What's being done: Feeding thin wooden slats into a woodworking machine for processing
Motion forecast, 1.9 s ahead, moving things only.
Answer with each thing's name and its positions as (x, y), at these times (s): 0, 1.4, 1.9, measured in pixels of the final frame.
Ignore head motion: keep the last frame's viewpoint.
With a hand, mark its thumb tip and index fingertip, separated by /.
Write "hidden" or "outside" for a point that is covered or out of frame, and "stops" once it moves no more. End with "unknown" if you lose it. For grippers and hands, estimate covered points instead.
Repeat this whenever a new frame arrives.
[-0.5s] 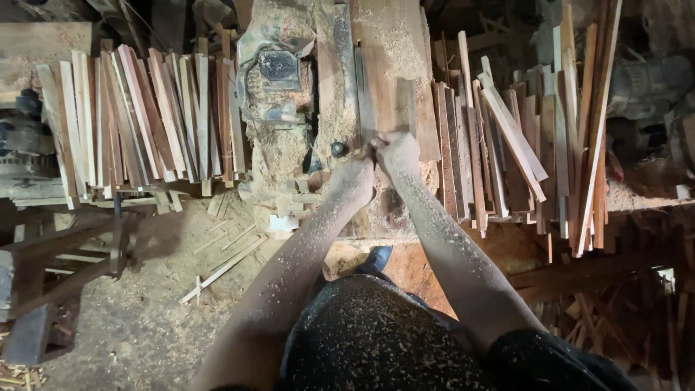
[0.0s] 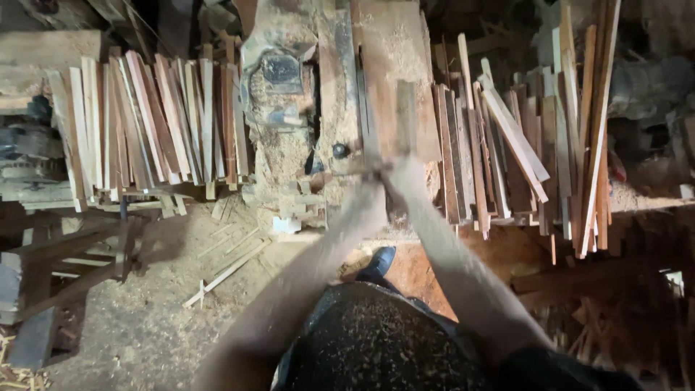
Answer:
thin dark wooden slat: (371, 152) (371, 178) (371, 173)
left hand: (373, 196)/(363, 182) (386, 250)/(371, 209) (381, 248)/(368, 201)
right hand: (372, 162)/(379, 160) (366, 176)/(373, 169) (366, 169)/(374, 163)

